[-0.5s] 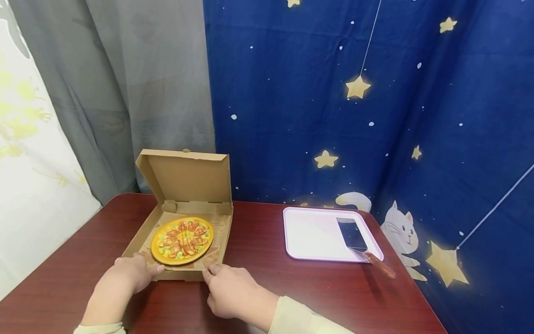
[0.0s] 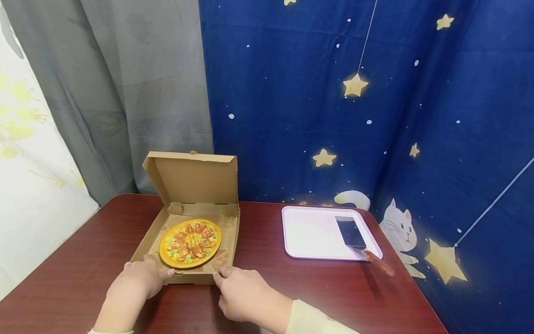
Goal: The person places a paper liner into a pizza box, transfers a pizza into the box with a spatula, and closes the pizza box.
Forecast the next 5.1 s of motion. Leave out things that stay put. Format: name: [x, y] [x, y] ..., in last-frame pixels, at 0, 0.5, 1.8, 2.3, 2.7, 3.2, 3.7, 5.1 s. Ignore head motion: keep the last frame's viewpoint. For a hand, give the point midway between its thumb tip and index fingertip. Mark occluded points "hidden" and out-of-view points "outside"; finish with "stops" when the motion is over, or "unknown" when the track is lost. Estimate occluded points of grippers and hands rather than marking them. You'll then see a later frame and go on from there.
cardboard pizza box: [193, 221] [201, 223] [222, 223] [229, 223] stops
left hand: [154, 266] [166, 269] [192, 267] [199, 268] [202, 267] [204, 267] [205, 268] [193, 189]
right hand: [212, 286] [224, 287] [246, 287] [253, 288] [256, 289] [259, 291] [265, 293] [271, 198]

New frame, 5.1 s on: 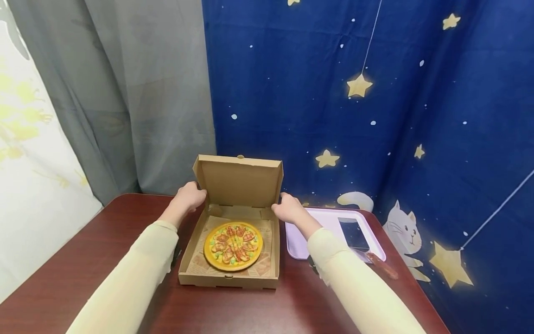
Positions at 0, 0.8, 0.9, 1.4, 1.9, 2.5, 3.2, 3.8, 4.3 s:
cardboard pizza box: [235, 223] [236, 223] [236, 223] [235, 223] [236, 223] [235, 227] [233, 234] [233, 240] [232, 246]
left hand: [196, 189] [200, 199] [200, 200] [199, 199] [197, 201] [195, 204] [196, 201] [194, 204] [198, 212]
right hand: [274, 198] [270, 199] [272, 200] [271, 203] [271, 205] [270, 206] [270, 210] [270, 211] [267, 224]

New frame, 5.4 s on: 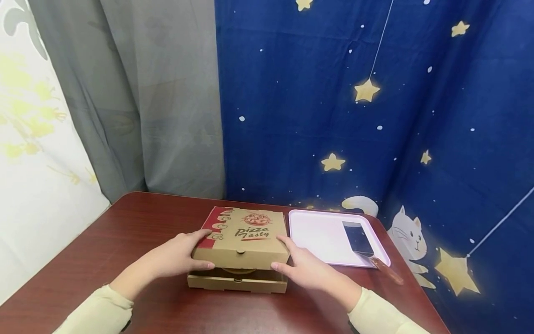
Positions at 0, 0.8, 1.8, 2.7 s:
left hand: [209, 249] [208, 258] [209, 262] [213, 253]
right hand: [269, 249] [269, 260] [270, 267] [271, 258]

